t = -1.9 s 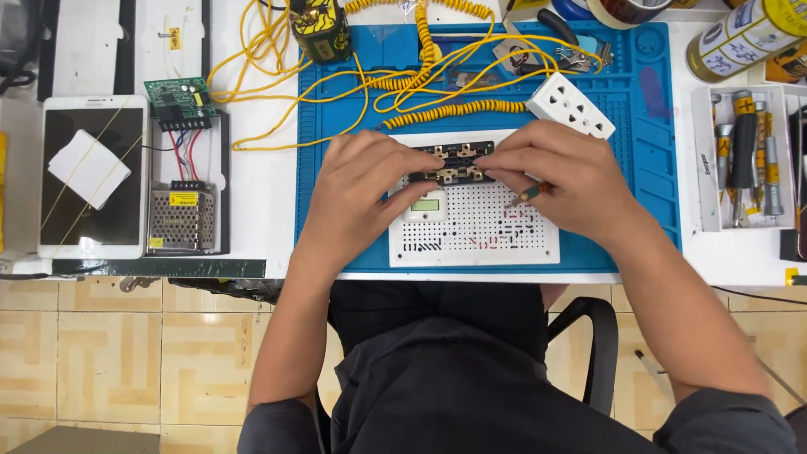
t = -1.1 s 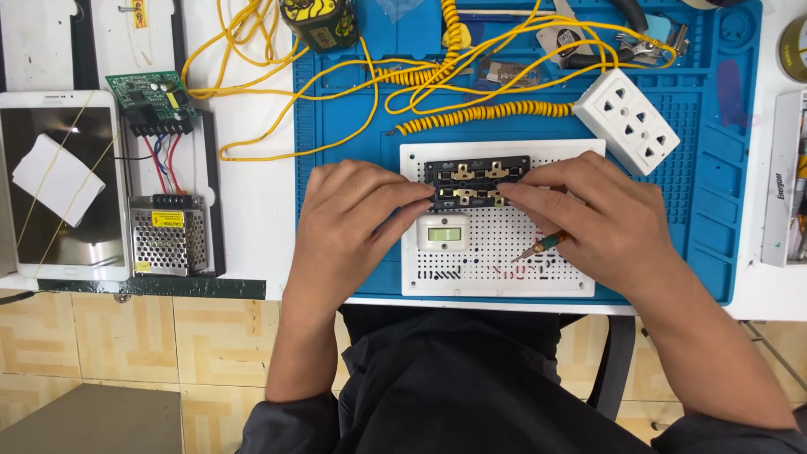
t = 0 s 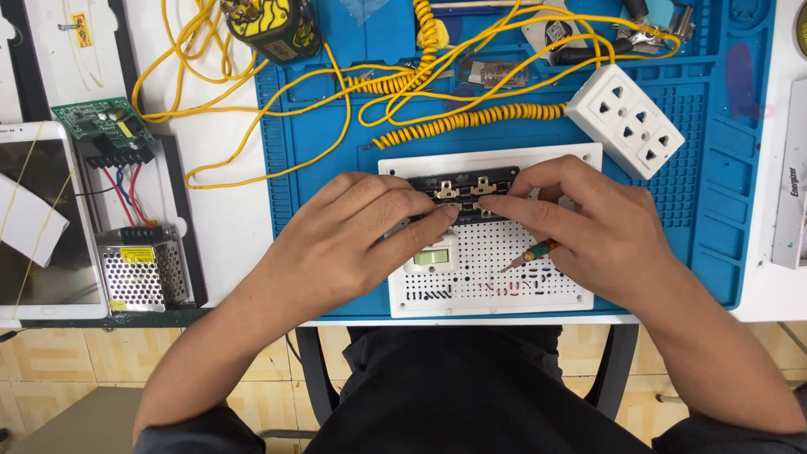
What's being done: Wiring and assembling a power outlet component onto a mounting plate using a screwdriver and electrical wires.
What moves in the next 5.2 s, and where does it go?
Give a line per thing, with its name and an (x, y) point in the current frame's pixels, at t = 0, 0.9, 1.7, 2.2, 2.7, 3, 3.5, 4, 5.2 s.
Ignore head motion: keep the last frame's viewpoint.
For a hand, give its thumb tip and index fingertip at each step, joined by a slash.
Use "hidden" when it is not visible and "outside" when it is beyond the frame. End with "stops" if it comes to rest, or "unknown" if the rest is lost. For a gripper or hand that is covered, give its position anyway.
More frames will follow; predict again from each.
white perforated mounting plate: (489, 232) (489, 232) (489, 232) (489, 232) (489, 232) (489, 232) (489, 232) (495, 252) (532, 346)
black socket base with brass contacts: (463, 197) (462, 192) (463, 186) (459, 189) (462, 187) (463, 190) (465, 204) (479, 256) (510, 418)
orange patterned pencil with green end: (540, 251) (538, 251) (540, 267) (531, 280) (534, 278) (534, 284) (575, 239) (585, 272) (583, 428)
left hand: (430, 217)/(451, 208) (426, 214)/(445, 203) (430, 219)/(446, 203) (434, 219)/(446, 202) (439, 223)/(450, 202) (439, 221)/(449, 209) (432, 234)/(437, 155) (454, 297)/(364, 180) (493, 441)/(450, 398)
right hand: (532, 198)/(495, 199) (553, 191)/(493, 193) (540, 210)/(503, 198) (534, 227)/(500, 206) (560, 203)/(485, 202) (537, 223)/(488, 205) (522, 209)/(512, 161) (511, 259)/(530, 218) (544, 398)/(564, 404)

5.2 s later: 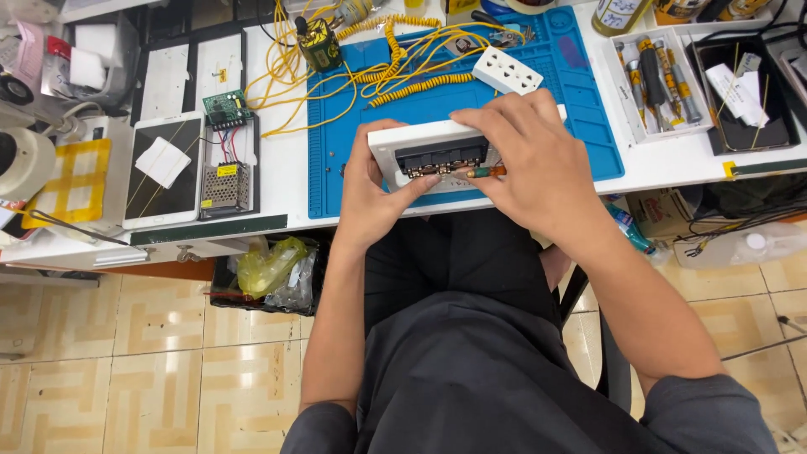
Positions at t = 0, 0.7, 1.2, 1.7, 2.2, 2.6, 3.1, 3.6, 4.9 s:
white perforated mounting plate: (464, 158) (466, 153) (468, 152) (467, 147) (472, 141) (464, 150) (434, 163) (446, 160) (445, 136)
black socket base with brass contacts: (443, 160) (441, 154) (444, 156) (441, 154) (450, 145) (440, 149) (412, 134) (431, 137) (423, 111)
orange patterned pencil with green end: (492, 172) (502, 163) (507, 168) (501, 163) (495, 156) (485, 156) (610, 143) (615, 139) (535, 88)
left hand: (434, 175)/(402, 130) (429, 173)/(406, 122) (432, 186)/(402, 120) (442, 180)/(392, 114) (445, 166)/(392, 116) (433, 166)/(390, 120) (423, 134)/(369, 106) (465, 168)/(411, 126) (333, 144)/(328, 129)
right hand: (471, 173)/(460, 120) (495, 161)/(457, 109) (505, 161)/(460, 109) (461, 177)/(458, 112) (472, 162)/(461, 101) (457, 162)/(455, 102) (569, 119)/(564, 122) (605, 150)/(604, 128) (657, 89)/(681, 62)

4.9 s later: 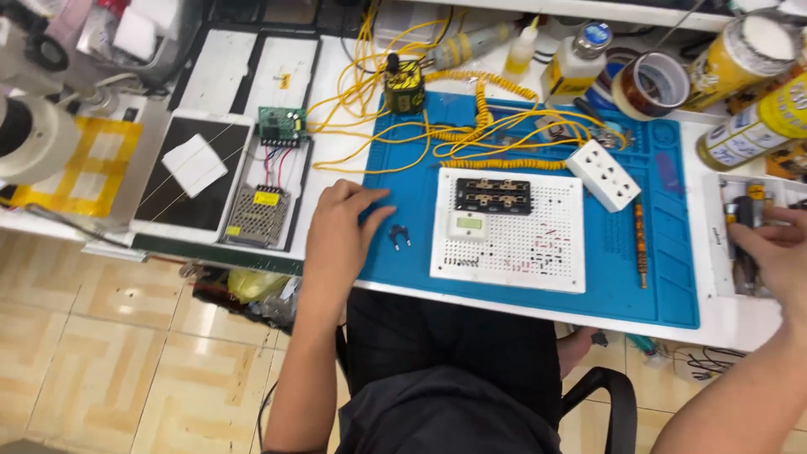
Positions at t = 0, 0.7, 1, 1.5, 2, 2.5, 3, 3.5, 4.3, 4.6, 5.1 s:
black-handled screwdriver: (745, 227) (775, 225) outside (654, 82) (601, 105) (597, 108) (594, 110) (578, 116) (578, 120) stops
tiny metal screw: hidden hidden hidden (526, 152) (516, 156) (515, 166) (512, 175) (518, 181) stops
left hand: (391, 209)/(388, 190) (420, 150)/(421, 148) (516, 100)/(524, 90) (519, 154)/(522, 145) (514, 160)/(517, 153) (514, 166)/(517, 161) (513, 178)/(511, 171) (516, 186)/(515, 177) (514, 183)/(519, 180) (513, 184)/(516, 181) (512, 185)/(512, 178)
right hand: (733, 229)/(765, 209) (773, 240)/(788, 220) outside (638, 90)/(699, 33) (585, 117)/(635, 67) (578, 122)/(630, 71) (573, 125)/(624, 74) (557, 132)/(599, 80) (558, 133)/(598, 82) stops

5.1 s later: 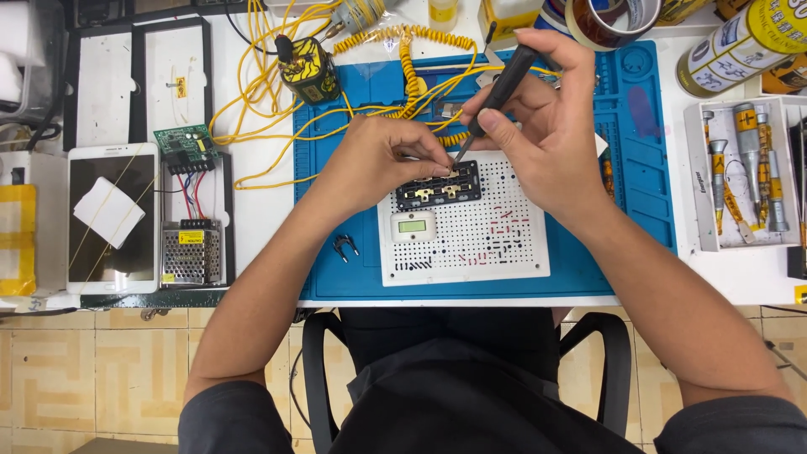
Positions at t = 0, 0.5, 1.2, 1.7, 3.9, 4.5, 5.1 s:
black-handled screwdriver: (496, 101) (479, 120) (478, 122) (477, 125) (467, 151) (466, 144) (459, 138)
right hand: (479, 117)/(519, 48) (464, 143)/(490, 81) (465, 149)/(488, 92) (463, 151)/(484, 93) (485, 145)/(473, 109) (472, 143)/(469, 110) (455, 144)/(462, 112)

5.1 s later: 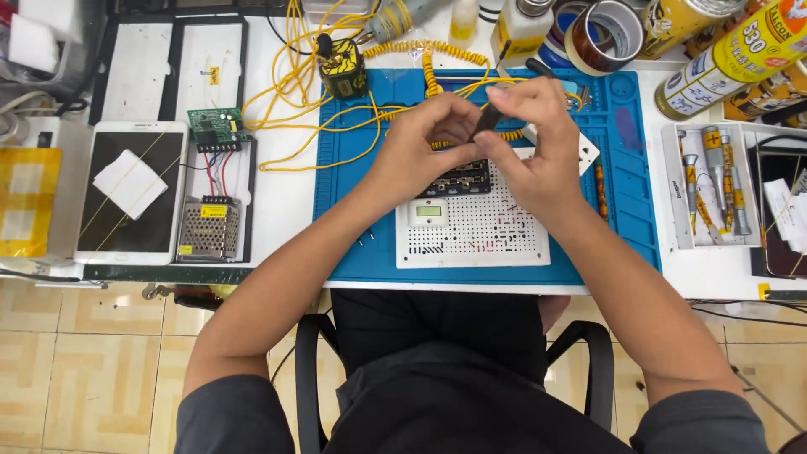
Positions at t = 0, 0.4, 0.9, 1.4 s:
left hand: (492, 159)/(487, 119) (486, 153)/(485, 131) (485, 159)/(487, 148) (480, 155)/(486, 151)
right hand: (484, 125)/(495, 95) (486, 132)/(495, 107) (479, 137)/(488, 104) (483, 129)/(480, 106)

